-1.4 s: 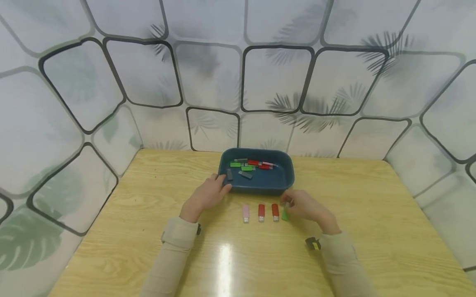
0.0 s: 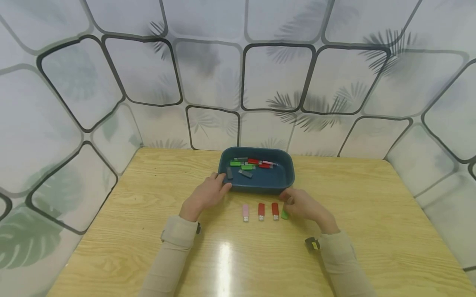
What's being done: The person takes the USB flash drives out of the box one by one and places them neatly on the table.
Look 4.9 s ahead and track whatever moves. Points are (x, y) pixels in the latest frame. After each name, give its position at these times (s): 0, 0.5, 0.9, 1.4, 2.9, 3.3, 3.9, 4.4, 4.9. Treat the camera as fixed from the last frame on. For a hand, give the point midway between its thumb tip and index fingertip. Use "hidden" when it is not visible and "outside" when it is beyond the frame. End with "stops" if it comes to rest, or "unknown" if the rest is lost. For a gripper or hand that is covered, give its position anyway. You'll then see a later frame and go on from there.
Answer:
right hand: (283, 203) (282, 203) (284, 199) (288, 192) (271, 163) (266, 163) (261, 164) (262, 166) (263, 169)

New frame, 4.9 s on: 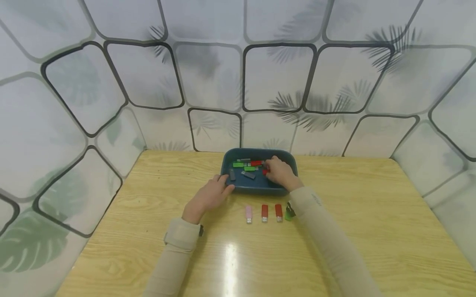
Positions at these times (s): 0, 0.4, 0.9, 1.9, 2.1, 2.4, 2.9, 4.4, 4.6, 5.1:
red USB flash drive: (266, 172) (266, 171) (264, 169) (263, 164) (263, 162) (268, 160) (274, 166) (287, 194) (286, 196) (268, 198)
right hand: (266, 170) (266, 172) (266, 169) (263, 164) (266, 162) (270, 161) (274, 168) (286, 197) (285, 201) (266, 202)

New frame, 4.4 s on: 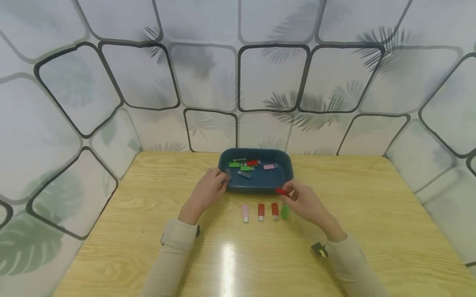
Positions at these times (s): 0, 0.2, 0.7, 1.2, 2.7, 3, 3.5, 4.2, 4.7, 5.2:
red USB flash drive: (283, 192) (281, 195) (263, 197) (235, 205) (237, 209) (239, 213) stops
right hand: (282, 196) (281, 199) (262, 201) (232, 207) (236, 207) (238, 206) (240, 203) (262, 177) (276, 163) (280, 166)

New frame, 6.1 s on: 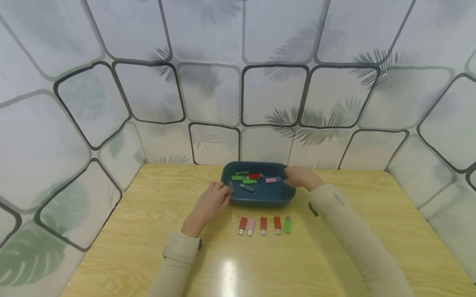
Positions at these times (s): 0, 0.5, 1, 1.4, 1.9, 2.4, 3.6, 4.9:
right hand: (287, 181) (282, 173) (275, 177) (271, 176) (270, 180) (270, 181) (269, 179) (273, 187)

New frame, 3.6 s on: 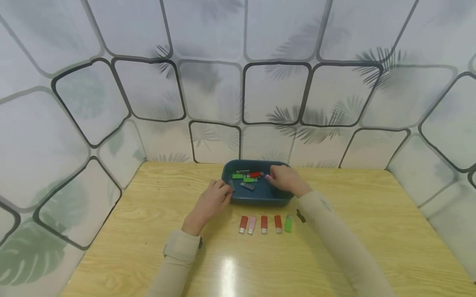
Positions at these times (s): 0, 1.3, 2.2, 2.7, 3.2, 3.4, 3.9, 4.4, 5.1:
pink USB flash drive: (269, 178) (273, 182) (285, 197) (290, 215) (283, 236) (285, 249) (285, 249) (282, 247) (281, 245)
right hand: (270, 178) (274, 186) (283, 201) (285, 217) (279, 238) (277, 241) (279, 237) stops

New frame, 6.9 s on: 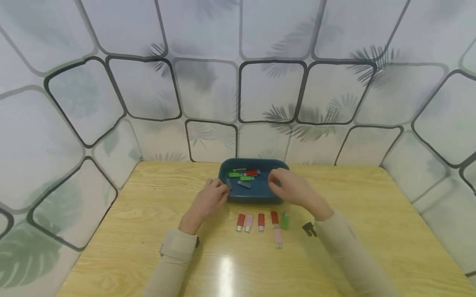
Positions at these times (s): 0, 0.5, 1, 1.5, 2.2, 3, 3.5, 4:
right hand: (268, 185) (255, 174) (234, 178) (226, 190) (231, 187) (229, 181) (230, 186) (235, 183)

